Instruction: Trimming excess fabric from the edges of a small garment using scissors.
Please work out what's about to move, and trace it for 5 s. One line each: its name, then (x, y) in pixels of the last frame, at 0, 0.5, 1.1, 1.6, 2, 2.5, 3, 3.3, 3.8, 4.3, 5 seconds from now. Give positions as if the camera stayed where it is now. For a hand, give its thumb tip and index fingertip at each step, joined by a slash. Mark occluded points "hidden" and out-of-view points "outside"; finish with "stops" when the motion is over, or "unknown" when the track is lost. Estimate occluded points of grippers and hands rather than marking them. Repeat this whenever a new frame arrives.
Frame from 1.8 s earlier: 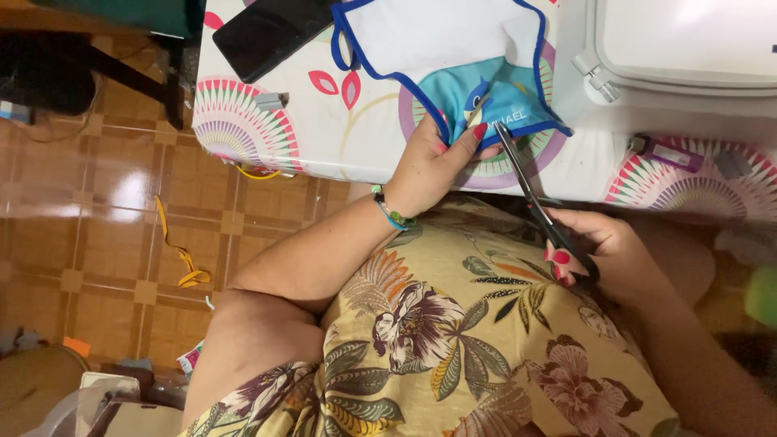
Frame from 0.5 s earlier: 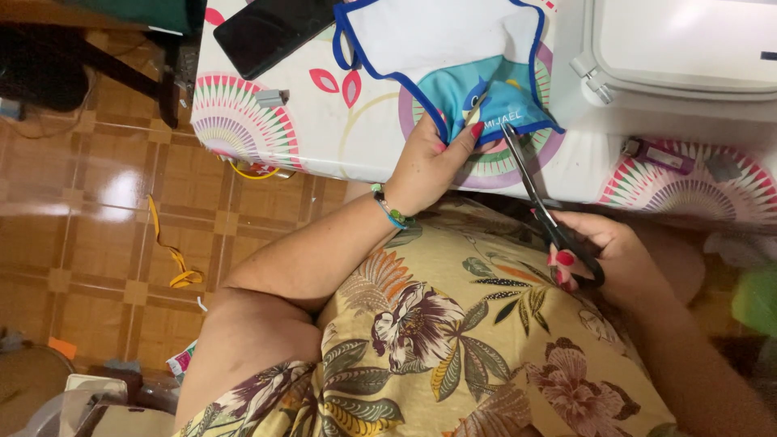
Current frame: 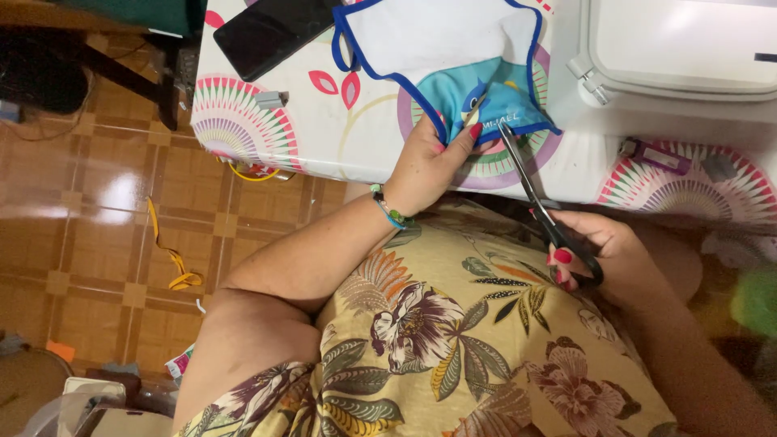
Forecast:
blue shark-print fabric face mask: (455, 64) (457, 67) (454, 65) (455, 66) (456, 66) (457, 66) (451, 64) (451, 63) (451, 62) (447, 65) (423, 18)
black-handled scissors: (539, 208) (535, 206) (535, 204) (535, 200) (530, 194) (539, 194) (541, 207) (540, 206) (540, 203) (562, 198) (531, 143)
left hand: (477, 128)/(482, 128) (478, 134)/(483, 111) (478, 128)/(490, 112) (480, 133)/(483, 124) (482, 135)/(490, 124) (481, 132)/(488, 132) (474, 130)/(473, 122) (470, 130)/(469, 127) (470, 128)/(468, 123) (469, 130)/(471, 117) (419, 71)/(417, 41)
right hand: (550, 254)/(540, 216) (544, 256)/(538, 210) (549, 260)/(541, 213) (549, 259)/(537, 206) (536, 244)/(529, 201) (545, 246)/(541, 198) (550, 255)/(541, 216) (552, 255)/(543, 214) (554, 255)/(542, 215) (566, 252)/(559, 200) (582, 181)/(581, 156)

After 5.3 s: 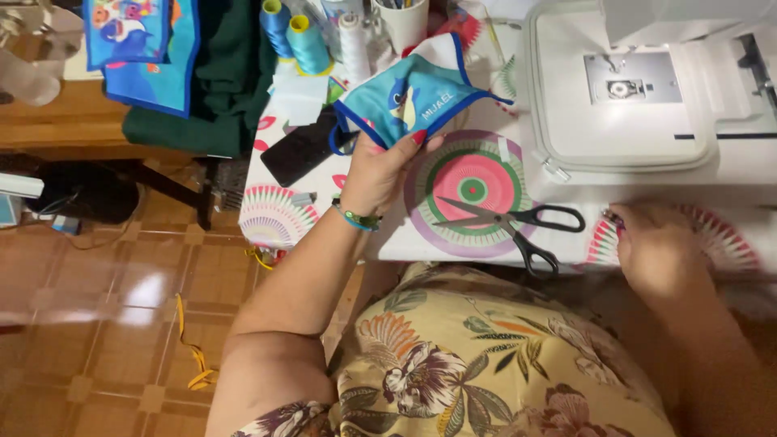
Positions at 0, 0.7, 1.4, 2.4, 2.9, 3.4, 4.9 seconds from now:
blue shark-print fabric face mask: (407, 97) (402, 65) (434, 105) (434, 95) (419, 75) (407, 62) (418, 73)
purple lighter: (614, 220) (476, 100) (481, 98) (490, 94) (487, 90) (428, 131) (433, 137)
left hand: (420, 136)/(410, 97) (406, 102)/(406, 82) (415, 108)/(416, 117) (426, 118)/(417, 132) (408, 98)/(397, 120) (401, 73)/(398, 97) (406, 89)/(403, 116)
right hand: (628, 234)/(619, 207) (458, 72)/(463, 91) (459, 80)/(459, 109) (466, 72)/(467, 90) (464, 74)/(460, 87) (420, 111)/(413, 124) (431, 114)/(419, 125)

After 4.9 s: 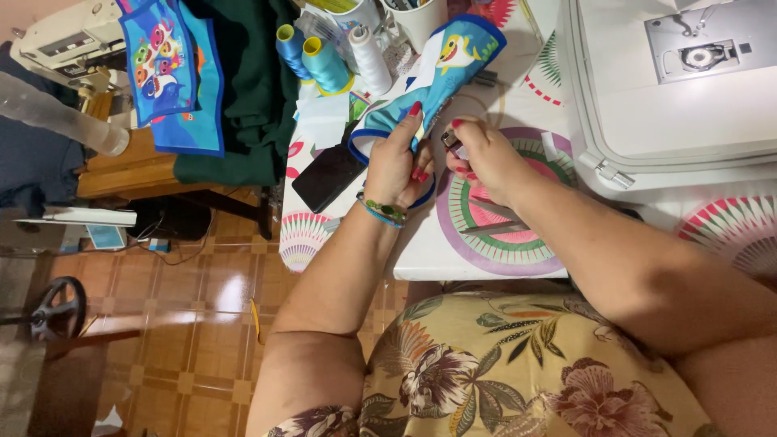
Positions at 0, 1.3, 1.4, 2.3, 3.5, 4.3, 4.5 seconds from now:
blue shark-print fabric face mask: (431, 85) (439, 84) (439, 84) (442, 86) (443, 85) (446, 83) (449, 97)
purple lighter: (458, 149) (464, 142) (466, 140) (474, 133) (478, 130) (491, 104) (509, 100)
left hand: (420, 105)/(421, 133) (427, 112)/(436, 114) (427, 112)/(436, 114) (429, 113)/(438, 114) (430, 112)/(439, 115) (408, 103)/(421, 113) (411, 96)/(428, 116)
right hand: (454, 122)/(444, 135) (462, 119)/(454, 130) (465, 116)/(459, 127) (476, 102)/(465, 116) (478, 101)/(467, 118) (476, 82)/(483, 99) (477, 79)/(491, 97)

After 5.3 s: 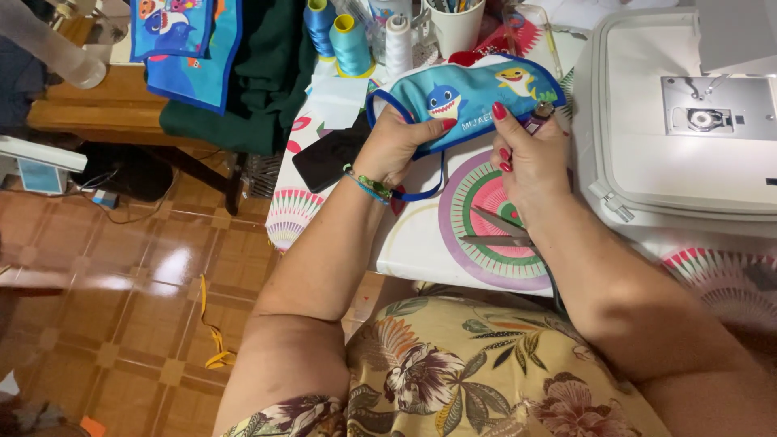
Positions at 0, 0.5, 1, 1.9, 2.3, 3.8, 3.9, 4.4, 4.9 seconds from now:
blue shark-print fabric face mask: (467, 100) (465, 92) (467, 102) (475, 107) (488, 111) (478, 116) (478, 114) (467, 108) (463, 96)
purple lighter: (535, 119) (545, 120) (550, 119) (489, 144) (505, 124) (502, 133) (503, 133) (484, 145) (478, 144)
left hand: (460, 120)/(448, 94) (411, 79)/(412, 76) (411, 84)/(380, 69) (452, 108)/(462, 103) (468, 135)/(475, 118) (458, 125)/(459, 121) (455, 122)/(456, 119) (442, 105)/(444, 107) (434, 101)/(431, 109)
right hand: (496, 98)/(516, 110) (518, 96)/(528, 101) (522, 95)/(533, 98) (502, 104)/(473, 113) (473, 119)/(485, 128) (473, 140)/(468, 129) (474, 140)/(468, 129) (466, 166)/(455, 160) (459, 151)/(456, 151)

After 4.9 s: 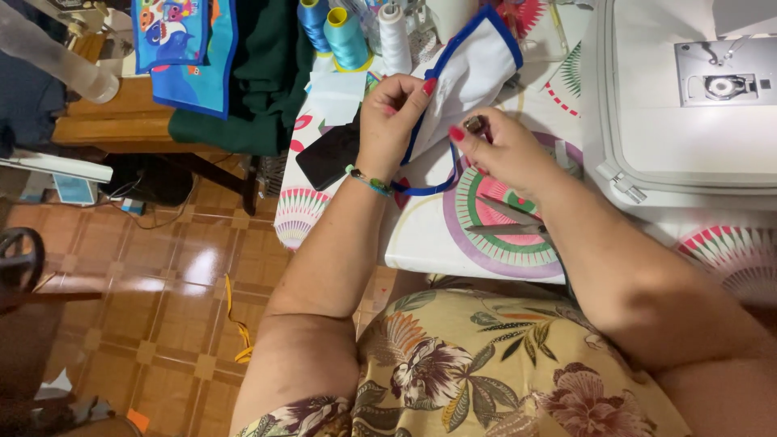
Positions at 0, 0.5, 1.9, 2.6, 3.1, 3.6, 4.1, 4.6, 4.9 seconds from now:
blue shark-print fabric face mask: (459, 79) (478, 87) (483, 90) (481, 90) (481, 88) (478, 90) (475, 90) (463, 118) (466, 113)
purple lighter: (478, 127) (481, 142) (475, 144) (488, 132) (489, 131) (487, 133) (479, 141) (531, 93) (533, 92)
left hand: (429, 86)/(427, 95) (454, 99)/(445, 111) (460, 102)/(454, 114) (459, 100)/(452, 115) (457, 99)/(452, 114) (454, 98)/(450, 112) (448, 95)/(443, 112) (455, 110)/(445, 121) (470, 127)/(431, 138)
right hand: (459, 136)/(456, 137) (473, 107)/(469, 147) (468, 118)/(463, 138) (488, 101)/(482, 121) (489, 98)/(481, 119) (486, 101)/(479, 128) (479, 108)/(469, 124) (491, 90)/(508, 88) (492, 88)/(514, 85)

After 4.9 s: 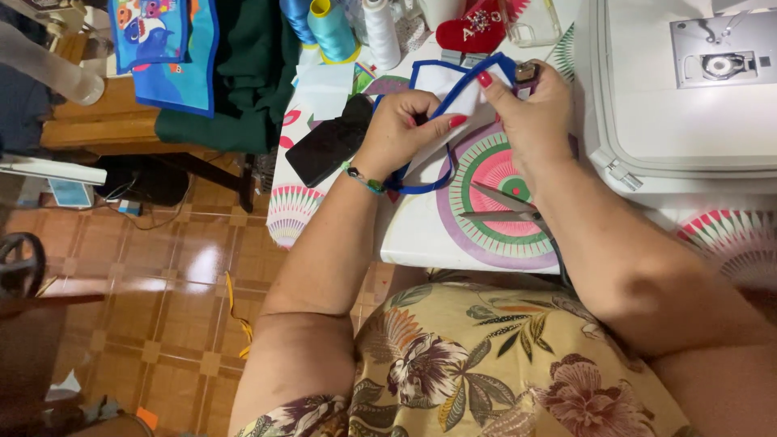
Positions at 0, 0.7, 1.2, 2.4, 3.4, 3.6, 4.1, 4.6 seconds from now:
blue shark-print fabric face mask: (456, 102) (461, 104) (459, 91) (462, 76) (463, 73) (462, 70) (455, 80) (418, 131)
purple lighter: (524, 78) (544, 71) (534, 95) (570, 74) (574, 75) (573, 73) (560, 76) (505, 99)
left hand: (461, 117)/(421, 130) (445, 133)/(451, 118) (456, 195)/(488, 215) (410, 72)/(401, 66) (401, 63)/(400, 69) (393, 61)/(391, 67) (226, 170)/(217, 163) (366, 233)/(391, 226)
right hand: (483, 75)/(505, 71) (508, 62)/(526, 68) (539, 49)/(531, 63) (544, 48)/(542, 62) (548, 48)/(543, 63) (548, 47)/(543, 60) (536, 52)/(529, 68) (461, 112)/(474, 95)

